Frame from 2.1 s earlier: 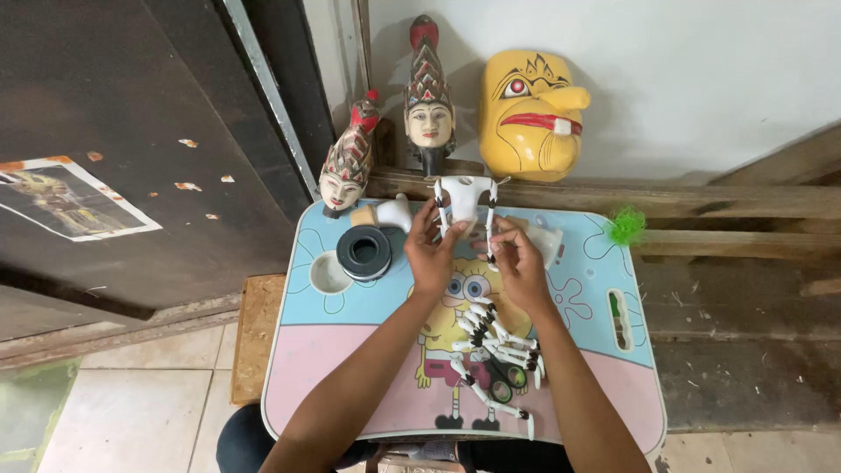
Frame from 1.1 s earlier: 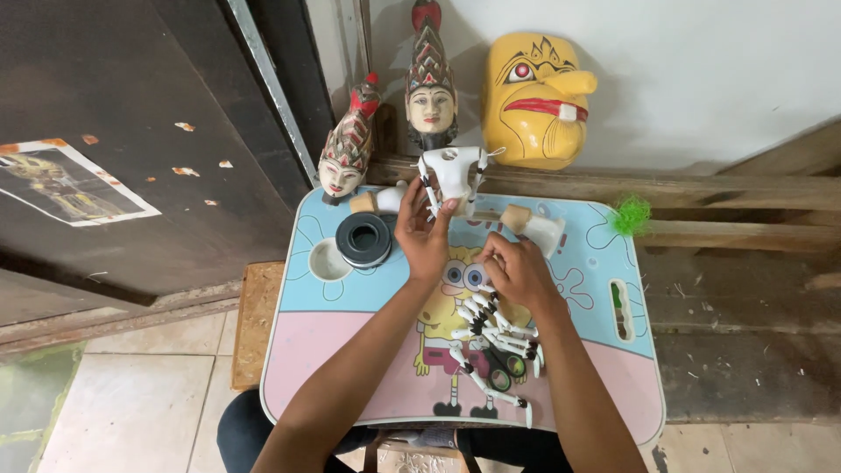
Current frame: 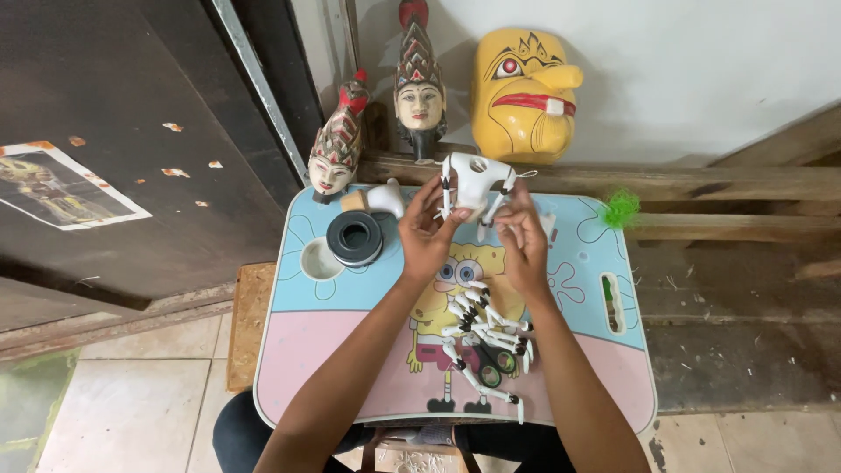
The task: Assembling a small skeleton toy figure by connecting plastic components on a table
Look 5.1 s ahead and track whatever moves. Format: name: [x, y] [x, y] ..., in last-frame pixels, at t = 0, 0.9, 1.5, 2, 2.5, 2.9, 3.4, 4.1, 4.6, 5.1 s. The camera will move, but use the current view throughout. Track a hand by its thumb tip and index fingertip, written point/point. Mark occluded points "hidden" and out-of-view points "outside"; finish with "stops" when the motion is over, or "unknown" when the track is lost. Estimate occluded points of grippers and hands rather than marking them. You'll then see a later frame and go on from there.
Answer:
white puppet torso with jointed arms: [473, 184] [456, 197] [447, 196] stops
white armless puppet torso with wooden base: [544, 226] [544, 226] [544, 226] [544, 226] [544, 226] [544, 226] [544, 226] [544, 226] [544, 226] [522, 227]
left hand: [467, 210]/[439, 174] [459, 217]/[440, 191] [492, 238]/[489, 214] [481, 224]/[481, 220] [469, 216]/[469, 214] [482, 229]/[488, 222] [477, 222]/[482, 219] [477, 223]/[483, 222] [482, 225]/[483, 225] [466, 218]/[468, 217]
right hand: [503, 228]/[499, 228] [478, 238]/[478, 236] [488, 235]/[487, 224] [494, 225]/[487, 217] [496, 221]/[495, 217] [491, 227]/[494, 224] [488, 222]/[489, 217] [487, 224]/[487, 221] [488, 225]/[489, 222] [526, 224]/[559, 220]

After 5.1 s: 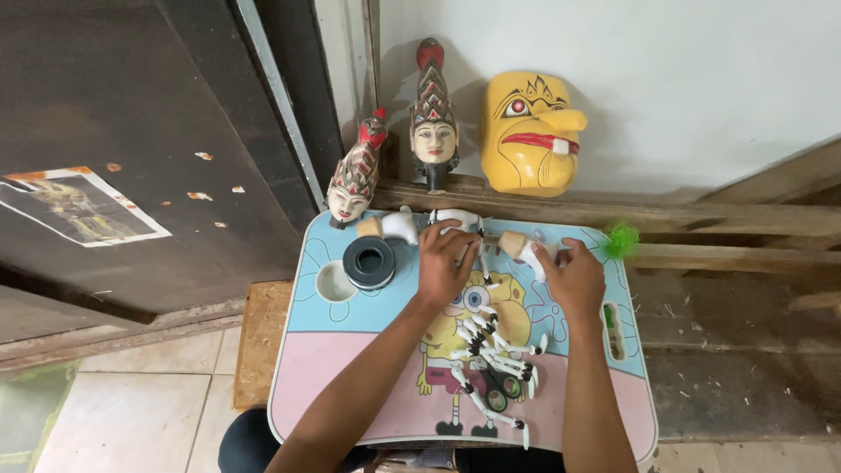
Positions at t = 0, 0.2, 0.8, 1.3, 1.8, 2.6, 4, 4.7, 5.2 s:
white armless puppet torso with wooden base: [528, 251] [524, 244] [510, 255] stops
left hand: [476, 241]/[478, 241] [474, 241]/[477, 239] [483, 249]/[484, 244] stops
right hand: [532, 249]/[562, 245] [527, 252]/[552, 224] [514, 269]/[507, 237] [509, 268]/[502, 236] [507, 269]/[502, 236] [507, 270]/[501, 239] [512, 269]/[519, 232] [506, 270]/[524, 254] [506, 268]/[515, 254]

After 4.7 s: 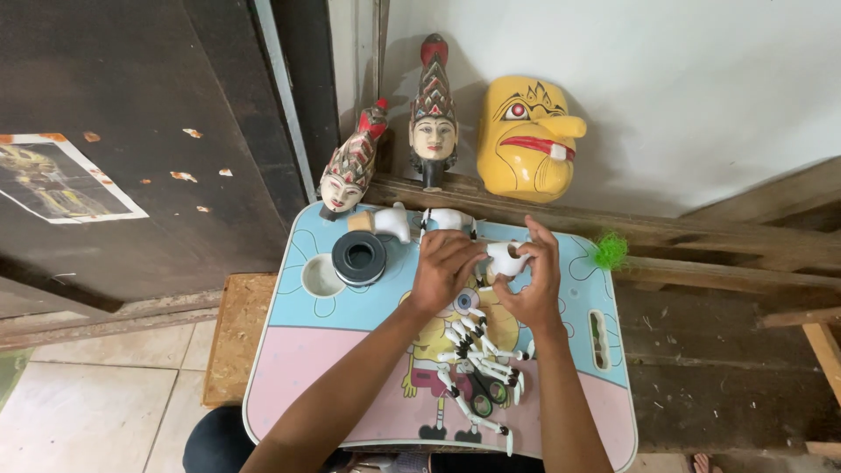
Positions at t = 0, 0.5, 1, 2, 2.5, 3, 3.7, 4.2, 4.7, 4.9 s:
left hand: [485, 254]/[486, 247] [482, 253]/[485, 249] [483, 257]/[487, 255] [482, 250]/[483, 248] [487, 258]/[489, 258] stops
right hand: [500, 273]/[521, 257] [501, 271]/[512, 257] [506, 269]/[511, 257] [501, 268]/[506, 247] [515, 252]/[513, 251] [521, 249]/[518, 249] [528, 248]/[520, 251] [527, 248]/[522, 250] [524, 248]/[520, 253] [520, 250]/[515, 257]

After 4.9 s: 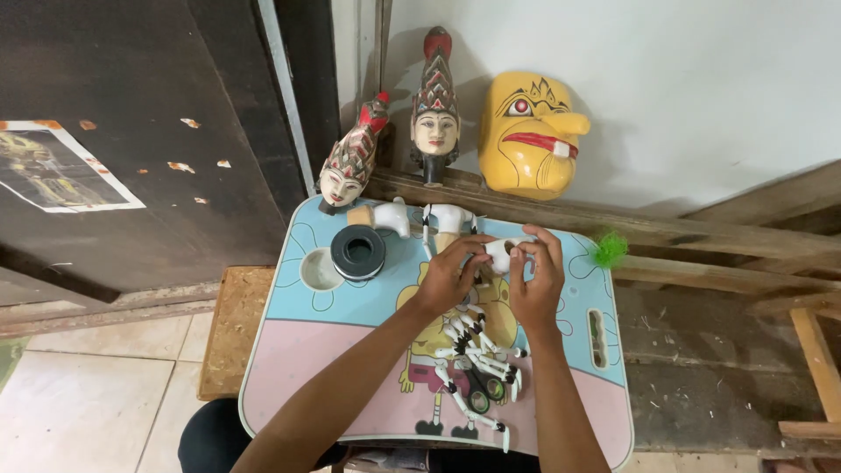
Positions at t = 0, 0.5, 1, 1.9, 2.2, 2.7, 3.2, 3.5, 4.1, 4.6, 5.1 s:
white armless puppet torso with wooden base: [502, 256] [503, 263] [504, 257] [493, 235] [493, 236] [492, 237] [499, 245] [502, 252] [506, 256] [508, 259] [508, 263]
left hand: [486, 253]/[485, 257] [491, 259]/[489, 259] [493, 255]/[490, 256] [471, 234]/[472, 239] [471, 235]/[472, 239] [469, 233]/[470, 238] [475, 241]/[477, 245] [480, 246]/[481, 252] [486, 250]/[486, 258] [488, 256]/[487, 263] [491, 257]/[490, 264]
right hand: [519, 247]/[514, 254] [518, 247]/[508, 254] [522, 245]/[522, 246] [476, 298]/[466, 295] [484, 291]/[480, 285] [540, 256]/[541, 255] [558, 263]/[563, 269] [547, 255]/[552, 254] [536, 246]/[535, 241] [541, 252]/[537, 245] [537, 256]/[534, 251]

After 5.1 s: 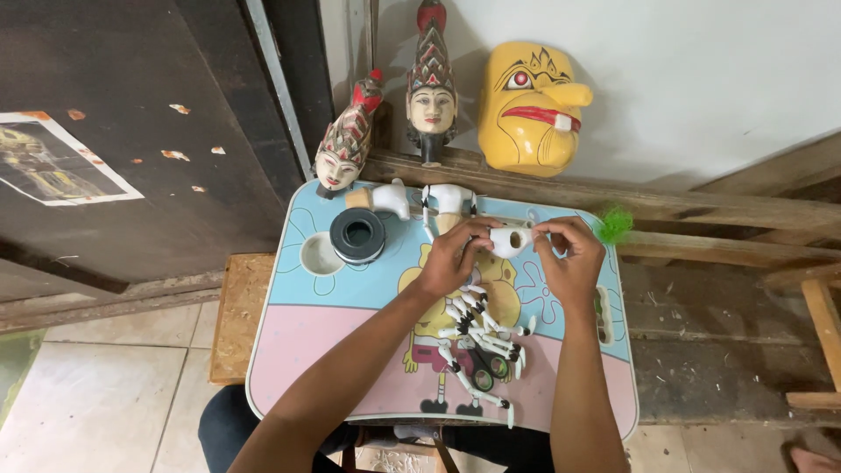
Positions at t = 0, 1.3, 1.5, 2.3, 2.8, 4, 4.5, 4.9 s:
white armless puppet torso with wooden base: [509, 242] [506, 243] [506, 242] [508, 240] [504, 244] [493, 238] [484, 240] [492, 244]
thin white string: [526, 229] [508, 231] [506, 234] [524, 228] [506, 225] [491, 222] [495, 237] [495, 218]
left hand: [491, 236]/[490, 243] [493, 237]/[492, 245] [492, 236]/[491, 243] [473, 219]/[478, 226] [480, 216]/[486, 220] [471, 207]/[478, 207] [465, 201]/[471, 198] [488, 205]/[490, 201]
right hand: [539, 234]/[535, 229] [514, 237]/[510, 227] [517, 231]/[512, 231] [549, 222]/[541, 225] [528, 226]/[521, 228] [514, 235]/[510, 230] [519, 236]/[521, 242] [505, 226]/[508, 219]

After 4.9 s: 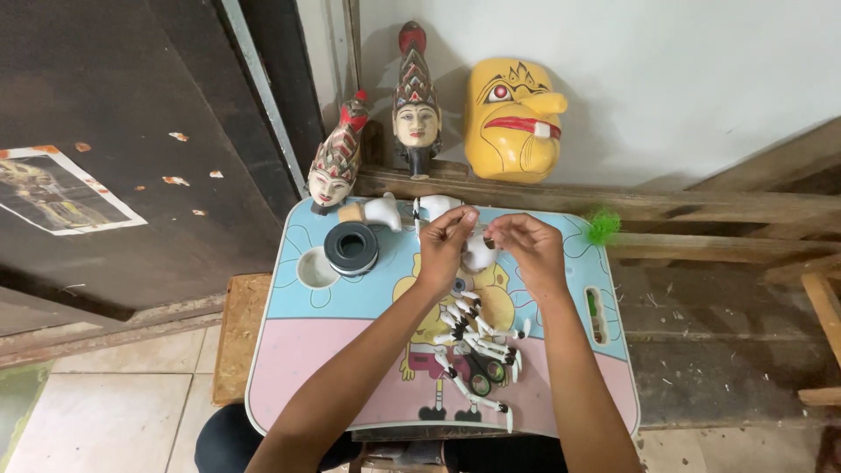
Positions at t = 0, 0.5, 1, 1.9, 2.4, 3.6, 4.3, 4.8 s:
white armless puppet torso with wooden base: [480, 251] [490, 249] [489, 250] [489, 253] [488, 249] [499, 244] [495, 247] [492, 245]
thin white string: [481, 226] [494, 218] [500, 221] [497, 223] [495, 223] [501, 225] [497, 225] [492, 222]
left hand: [474, 214]/[476, 210] [488, 215]/[491, 211] [499, 225]/[497, 215] [500, 219]/[498, 213] [495, 218]/[494, 213] [494, 221]/[495, 220] [490, 219]/[488, 222] [481, 212]/[481, 215]

